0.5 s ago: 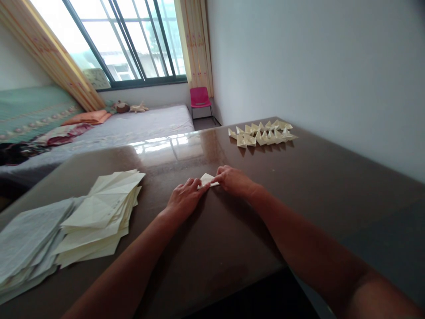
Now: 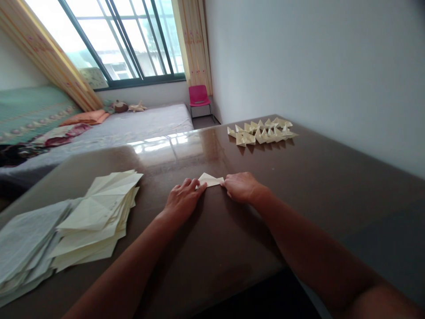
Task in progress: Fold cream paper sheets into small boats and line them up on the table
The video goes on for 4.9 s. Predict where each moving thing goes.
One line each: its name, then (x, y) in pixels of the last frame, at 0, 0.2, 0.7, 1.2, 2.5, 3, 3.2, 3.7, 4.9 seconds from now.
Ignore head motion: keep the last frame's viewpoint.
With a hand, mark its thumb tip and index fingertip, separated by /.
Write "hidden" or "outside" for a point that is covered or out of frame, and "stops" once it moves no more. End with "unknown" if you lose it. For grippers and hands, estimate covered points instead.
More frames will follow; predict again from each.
folded cream paper: (210, 181) (210, 181) (207, 183) (206, 184) (209, 185) (206, 185) (204, 186) (197, 192) (204, 186)
left hand: (197, 194)/(208, 186) (196, 193)/(207, 187) (203, 189)/(206, 177) (204, 192)/(209, 188) (204, 189)/(209, 180) (201, 188)/(205, 178) (204, 189)/(203, 180) (204, 190)/(199, 185) (202, 190)/(203, 186)
right hand: (228, 188)/(225, 189) (228, 178)/(226, 178) (217, 184)/(214, 186) (218, 178)/(218, 179) (214, 181)/(213, 180) (213, 184)/(214, 183) (212, 185)/(213, 184) (210, 185)/(210, 183) (214, 187)/(212, 183)

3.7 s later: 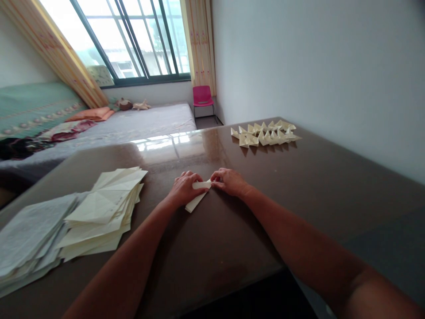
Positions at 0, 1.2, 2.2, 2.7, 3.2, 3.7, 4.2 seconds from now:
folded cream paper: (200, 191) (207, 185) (206, 186) (206, 188) (207, 189) (204, 193) (205, 190)
left hand: (207, 189)/(201, 184) (205, 188)/(206, 185) (206, 188)/(207, 182) (202, 188)/(208, 185) (201, 187)/(210, 186) (204, 187)/(206, 185) (203, 188)/(205, 187)

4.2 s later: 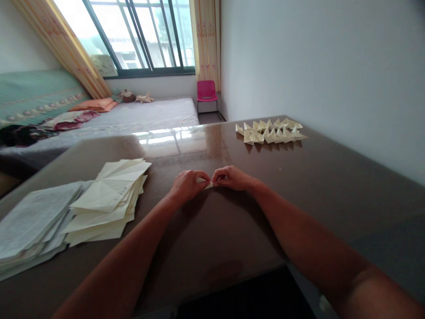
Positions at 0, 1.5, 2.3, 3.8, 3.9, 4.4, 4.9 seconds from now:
left hand: (207, 182)/(209, 181) (192, 173)/(193, 171) (202, 181)/(196, 179) (204, 185)/(202, 183) (204, 186)/(203, 184) (205, 187)/(202, 181) (205, 186)/(199, 182)
right hand: (217, 186)/(215, 185) (223, 179)/(222, 182) (226, 185)/(230, 189) (206, 184)/(208, 184) (205, 183)/(208, 183) (209, 182)/(208, 181) (207, 184)/(205, 184)

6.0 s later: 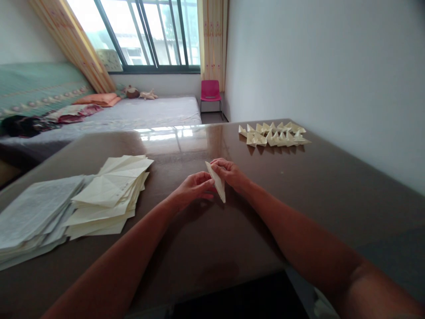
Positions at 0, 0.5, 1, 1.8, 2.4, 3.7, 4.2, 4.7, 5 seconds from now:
left hand: (216, 182)/(217, 180) (218, 185)/(216, 181) (207, 181)/(208, 176) (202, 190)/(207, 191) (213, 192)/(219, 185) (206, 191)/(207, 194) (205, 180)/(206, 180) (207, 186)/(210, 186) (207, 191)/(210, 187)
right hand: (212, 166)/(212, 172) (209, 170)/(206, 173) (214, 178)/(212, 168) (225, 185)/(219, 188) (222, 184)/(221, 183) (218, 189)/(215, 189) (213, 176)/(217, 180) (213, 177)/(215, 177) (221, 186)/(216, 186)

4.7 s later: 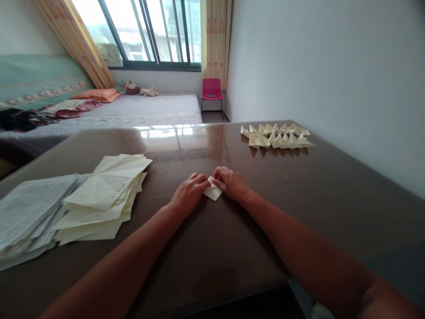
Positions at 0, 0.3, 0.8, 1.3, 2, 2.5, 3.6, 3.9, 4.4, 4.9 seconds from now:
folded cream paper: (213, 189) (214, 188) (213, 188) (213, 195) (210, 176) (213, 184) (215, 181) (216, 182) (216, 182) (211, 181)
left hand: (208, 189)/(211, 189) (207, 194)/(211, 190) (200, 195)/(202, 193) (206, 190)/(201, 193) (208, 183)/(205, 179) (207, 191)/(209, 193) (210, 192)/(217, 186) (207, 193)/(213, 187) (205, 190)/(207, 189) (204, 186)/(208, 180)
right hand: (214, 180)/(216, 179) (222, 190)/(217, 189) (229, 193)/(227, 196) (214, 187)/(218, 186) (213, 182)/(216, 178) (224, 191)/(220, 189) (220, 187)/(216, 185) (228, 190)/(224, 188) (224, 185)/(221, 179) (216, 184)/(211, 175)

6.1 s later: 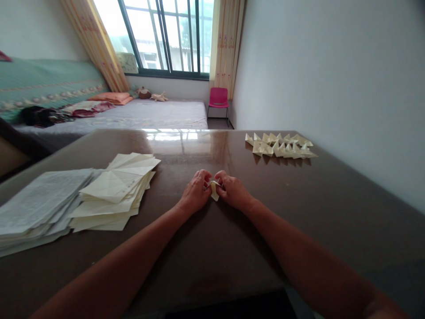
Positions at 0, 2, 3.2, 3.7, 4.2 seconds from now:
folded cream paper: (214, 190) (214, 190) (216, 187) (217, 177) (218, 173)
left hand: (211, 186)/(212, 179) (215, 203)/(215, 206) (213, 182)/(212, 184) (207, 173)/(206, 174) (213, 182)/(208, 173)
right hand: (217, 187)/(215, 181) (219, 201)/(216, 199) (218, 182)/(218, 184) (226, 170)/(225, 172) (230, 165)/(230, 167)

